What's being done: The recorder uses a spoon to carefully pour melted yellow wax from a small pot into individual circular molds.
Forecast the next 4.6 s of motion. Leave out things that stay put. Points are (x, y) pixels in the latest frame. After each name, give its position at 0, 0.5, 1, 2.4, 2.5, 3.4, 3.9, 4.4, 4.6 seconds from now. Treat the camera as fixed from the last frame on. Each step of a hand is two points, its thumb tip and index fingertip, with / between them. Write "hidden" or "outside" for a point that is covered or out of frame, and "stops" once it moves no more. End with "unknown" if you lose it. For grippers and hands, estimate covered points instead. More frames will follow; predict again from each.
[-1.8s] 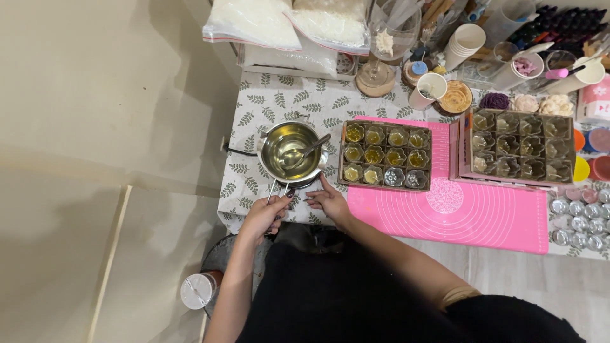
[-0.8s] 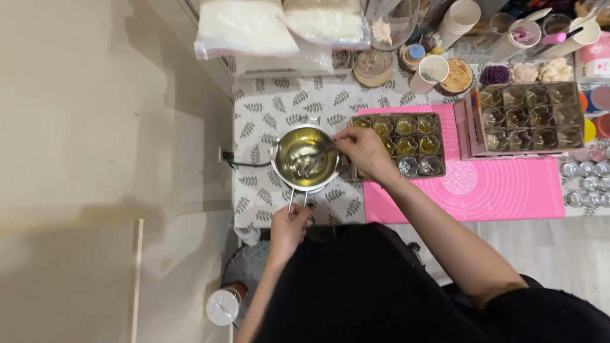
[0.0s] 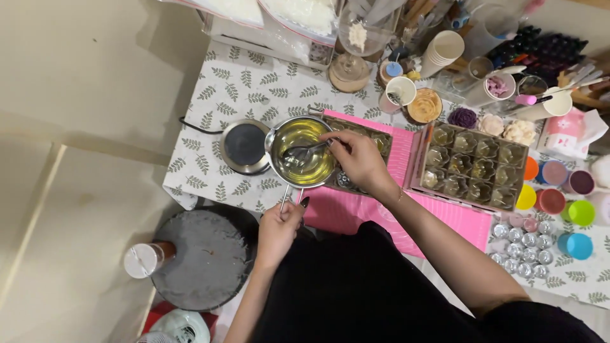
small steel melting pot: (302, 152) (334, 153) (343, 152) (320, 160) (315, 157) (294, 146) (294, 148) (295, 153) (295, 154)
metal spoon: (309, 148) (355, 138) (356, 153) (364, 159) (367, 159) (376, 169) (363, 176) (378, 171) (382, 153)
left hand: (302, 207)/(299, 222) (331, 207)/(327, 223) (337, 205)/(332, 217) (317, 210)/(318, 221) (314, 208)/(311, 222) (299, 201)/(295, 219) (298, 204)/(295, 219) (294, 209)/(291, 224) (293, 209)/(290, 225)
right hand: (332, 146)/(323, 140) (390, 132)/(383, 125) (389, 142)/(380, 140) (402, 150)/(394, 149) (408, 150)/(399, 149) (409, 167)/(402, 163) (382, 189)/(376, 179) (411, 174)/(403, 168) (426, 158)/(418, 156)

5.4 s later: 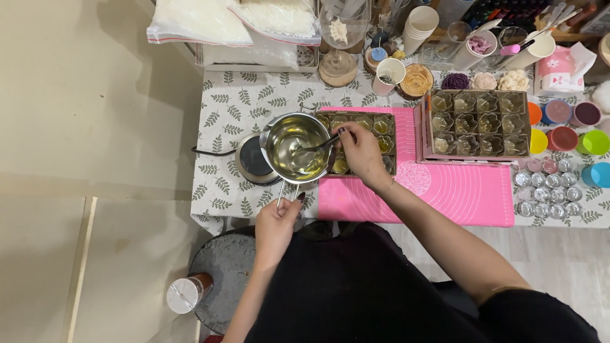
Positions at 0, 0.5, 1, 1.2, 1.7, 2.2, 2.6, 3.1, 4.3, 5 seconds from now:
small steel melting pot: (297, 148) (296, 147) (277, 147) (263, 146) (249, 141) (253, 144) (251, 147) (257, 151) (359, 145) (332, 145)
metal spoon: (317, 148) (319, 144) (328, 142) (336, 144) (342, 154) (338, 155) (322, 165) (351, 150) (375, 150) (385, 143)
left hand: (298, 201)/(296, 217) (299, 199)/(297, 218) (286, 199)/(287, 214) (275, 199)/(277, 212) (266, 195)/(267, 211) (268, 198)/(269, 214) (266, 202)/(267, 216) (265, 207)/(266, 221) (357, 196)/(350, 212) (339, 193)/(340, 208)
right hand: (343, 134)/(335, 132) (349, 126)/(341, 128) (360, 125)/(351, 127) (368, 127)/(359, 128) (368, 145)/(362, 142) (361, 149)/(354, 144) (339, 176)/(331, 168) (385, 147)/(377, 145) (403, 138)/(395, 137) (418, 131)/(408, 130)

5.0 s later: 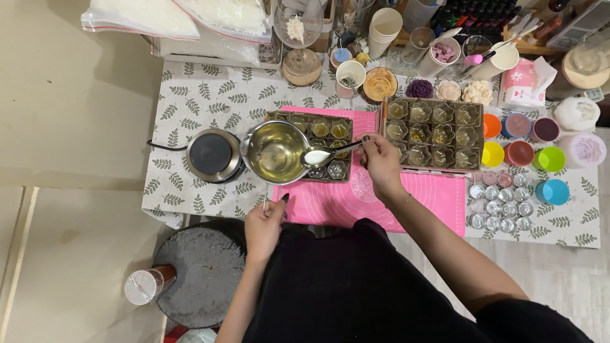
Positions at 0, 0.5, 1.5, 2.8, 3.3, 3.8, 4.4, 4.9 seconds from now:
small steel melting pot: (277, 152) (264, 142) (264, 148) (283, 152) (270, 152) (258, 149) (261, 151) (267, 151)
metal spoon: (334, 152) (346, 163) (336, 165) (307, 154) (327, 154) (341, 164) stops
left hand: (283, 202)/(283, 218) (273, 194)/(273, 210) (274, 200)/(273, 215) (284, 204)/(282, 220) (278, 202)/(278, 216) (271, 201)/(272, 214) (272, 202)/(272, 217) (276, 202)/(277, 215)
right hand: (366, 141)/(357, 140) (375, 158)/(368, 155) (353, 174)/(345, 167) (336, 141)/(328, 140) (360, 143)/(352, 142) (369, 160)/(362, 157) (362, 162)/(356, 155) (369, 160)/(362, 155)

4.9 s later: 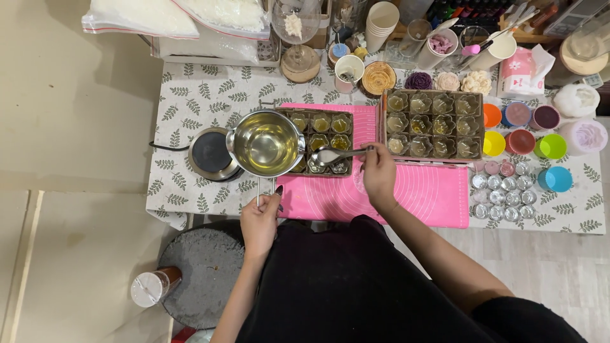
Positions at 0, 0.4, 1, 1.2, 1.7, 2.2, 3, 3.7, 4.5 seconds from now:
small steel melting pot: (266, 144) (279, 145) (322, 148) (325, 146) (311, 143) (292, 141) (295, 141) (308, 149) (308, 146)
metal spoon: (340, 154) (353, 129) (343, 149) (341, 154) (351, 147) (370, 158) (362, 160) (339, 139) (339, 148)
left hand: (277, 194)/(278, 208) (283, 195)/(284, 210) (311, 199)/(307, 209) (315, 197)/(309, 207) (308, 194)/(301, 210) (291, 190)/(289, 206) (293, 191)/(289, 208) (301, 199)/(295, 210) (304, 198)/(298, 209)
right hand: (368, 151)/(360, 146) (391, 126)/(383, 122) (367, 138)/(361, 137) (369, 143)/(362, 143) (383, 140)/(375, 138) (399, 156)/(392, 153) (379, 169)/(372, 161) (361, 135)/(353, 130) (371, 142)/(363, 139)

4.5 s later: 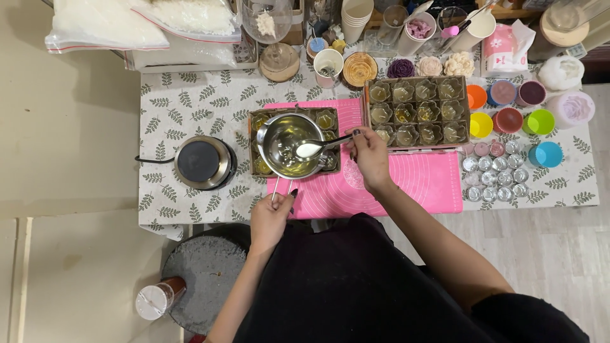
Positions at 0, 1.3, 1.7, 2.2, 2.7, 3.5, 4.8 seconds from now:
small steel melting pot: (292, 146) (277, 144) (278, 146) (277, 145) (305, 135) (526, 102) outside
metal spoon: (324, 144) (337, 157) (355, 150) (346, 140) (329, 144) outside outside
left hand: (292, 198)/(287, 210) (282, 194)/(280, 209) (281, 196)/(281, 210) (277, 197)/(276, 212) (300, 193)/(296, 211) (513, 169)/(509, 190) (606, 135)/(593, 148)
right hand: (355, 135)/(347, 133) (356, 167)/(349, 158) (387, 148)/(379, 143) (386, 140)/(378, 135) (364, 151)/(354, 138) outside outside

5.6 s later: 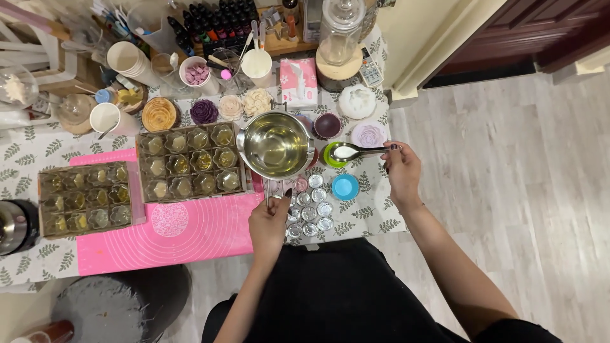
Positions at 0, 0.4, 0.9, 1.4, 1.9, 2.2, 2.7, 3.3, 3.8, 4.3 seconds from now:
small steel melting pot: (276, 145) (281, 144) (284, 146) (304, 148) (306, 147) (300, 147) (289, 145) (290, 147) (299, 149) (305, 149)
metal spoon: (360, 151) (361, 148) (363, 146) (326, 137) (323, 154) (330, 145) (365, 149) (354, 154) (326, 137) (321, 153)
left hand: (285, 199)/(285, 212) (290, 199)/(290, 212) (293, 200)/(292, 215) (304, 202)/(301, 215) (307, 201)/(302, 214) (303, 199)/(301, 212) (297, 198)/(296, 208) (298, 200)/(297, 212) (301, 202)/(299, 215) (305, 202)/(300, 215)
right hand: (392, 148)/(384, 145) (384, 151)/(378, 145) (389, 151)/(382, 143) (352, 132)/(344, 127) (351, 140)/(342, 140) (362, 135)/(355, 133) (396, 146)/(387, 143) (368, 168)/(361, 159) (353, 134)/(345, 127) (347, 139)/(339, 140)

